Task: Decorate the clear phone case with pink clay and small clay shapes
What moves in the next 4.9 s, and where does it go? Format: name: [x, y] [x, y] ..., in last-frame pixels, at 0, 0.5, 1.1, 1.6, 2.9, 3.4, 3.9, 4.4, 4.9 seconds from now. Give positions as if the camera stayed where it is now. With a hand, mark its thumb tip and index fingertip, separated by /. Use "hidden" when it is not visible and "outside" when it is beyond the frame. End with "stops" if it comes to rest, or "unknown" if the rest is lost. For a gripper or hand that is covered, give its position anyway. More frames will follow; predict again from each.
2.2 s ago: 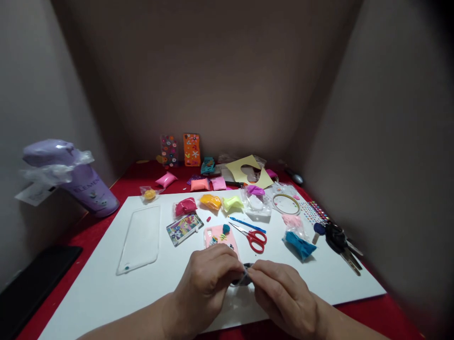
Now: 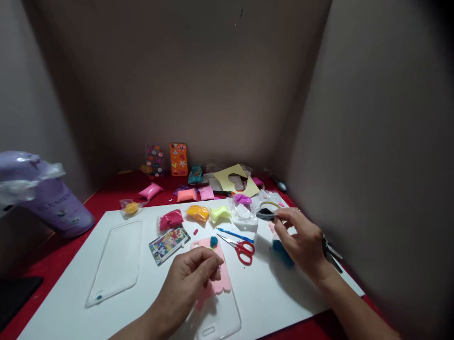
small plastic bag of black clay: [266, 213] [236, 269] [236, 277] [239, 271] [239, 287] [239, 283] [273, 216] [269, 216] [269, 216]
left hand: [220, 256]/[222, 272] [222, 265]/[216, 278] [231, 294]/[235, 299] [222, 270]/[226, 258] [229, 283]/[231, 293] [227, 282]/[233, 280] [220, 265]/[224, 262] [224, 253]/[212, 268] [219, 269]/[208, 298]
right hand: [279, 220]/[275, 221] [252, 270]/[246, 269] [252, 274]/[245, 275] [256, 271]/[251, 270] [248, 283]/[240, 275] [255, 279]/[246, 280] [277, 215]/[280, 214] [236, 264]/[231, 264] [227, 293]/[220, 288]

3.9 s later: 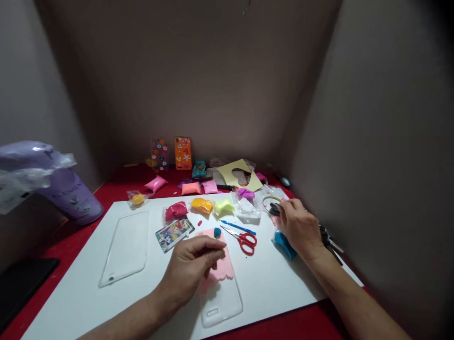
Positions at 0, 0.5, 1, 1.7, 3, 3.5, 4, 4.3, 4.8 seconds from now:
tiny piece of black clay: hidden [223, 248] hidden hidden [225, 273] [226, 270] [227, 272] [228, 272] [225, 267]
left hand: [224, 251]/[227, 249] [228, 240]/[216, 254] [223, 255]/[212, 281] [227, 260]/[215, 285] [226, 262]/[217, 289] [226, 264]/[219, 286] [227, 265]/[219, 284] [228, 266]/[222, 283] [226, 259]/[221, 276]
right hand: [280, 208]/[282, 207] [239, 251]/[234, 251] [230, 277]/[223, 273] [234, 283]/[224, 274] [234, 281]/[227, 278] [235, 279]/[228, 274] [236, 277]/[230, 279] [236, 278]/[230, 281] [239, 277]/[230, 266]

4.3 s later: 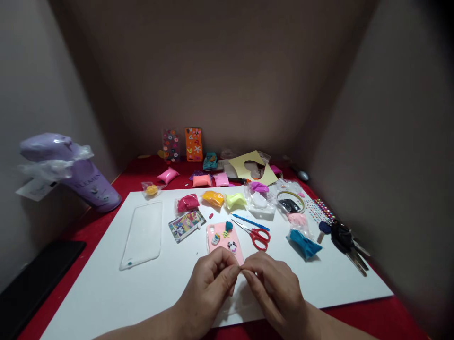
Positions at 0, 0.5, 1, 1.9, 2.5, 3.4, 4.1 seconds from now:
left hand: [241, 263]/[234, 279] [239, 256]/[233, 272] [242, 258]/[234, 274] [244, 264]/[239, 269] [244, 263]/[239, 275] [242, 260]/[237, 269] [248, 264]/[240, 270]
right hand: [249, 275]/[242, 278] [252, 274]/[242, 263] [246, 275]/[239, 269] [250, 270]/[246, 277] [253, 266]/[245, 275] [246, 264]/[242, 264] [250, 269]/[244, 269]

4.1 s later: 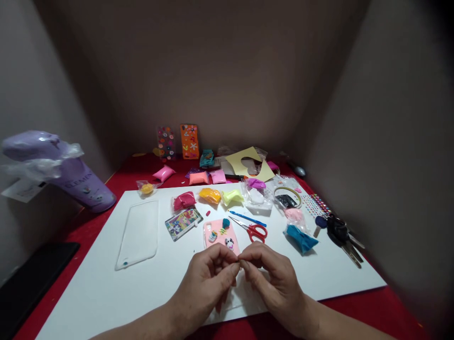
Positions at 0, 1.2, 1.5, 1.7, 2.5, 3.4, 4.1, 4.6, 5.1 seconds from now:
left hand: [244, 261]/[236, 267] [244, 265]/[238, 273] [243, 261]/[237, 272] [240, 258]/[235, 271] [240, 259]/[236, 282] [243, 262]/[239, 280] [243, 260]/[240, 290] [239, 258]/[239, 290] [241, 262]/[238, 284]

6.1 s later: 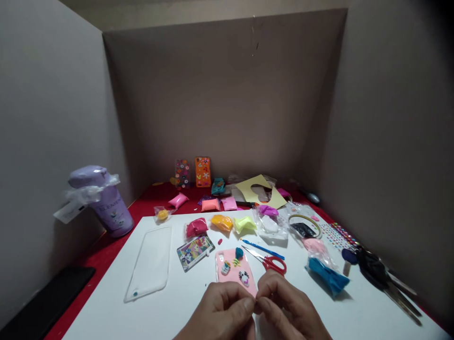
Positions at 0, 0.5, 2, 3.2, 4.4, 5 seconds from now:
left hand: [257, 294]/[254, 317] [259, 295]/[255, 317] [263, 301]/[259, 319] [264, 301]/[257, 319] [258, 293]/[256, 322] [257, 292]/[255, 322]
right hand: [263, 297]/[263, 312] [260, 307]/[257, 306] [261, 307]/[259, 303] [264, 308]/[259, 307] stops

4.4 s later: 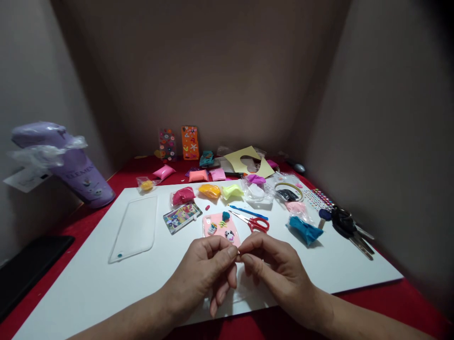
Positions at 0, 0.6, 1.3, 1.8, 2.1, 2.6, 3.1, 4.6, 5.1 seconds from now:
left hand: [239, 244]/[236, 268] [239, 244]/[236, 268] [242, 247]/[238, 266] [244, 251]/[237, 266] [242, 247]/[239, 266] [241, 244]/[239, 271] [241, 250]/[241, 268] [240, 242]/[239, 280] [242, 246]/[244, 269]
right hand: [245, 257]/[240, 258] [244, 258]/[240, 258] [244, 252]/[245, 263] [249, 249]/[242, 257] [251, 247]/[242, 256] [244, 253]/[240, 257] stops

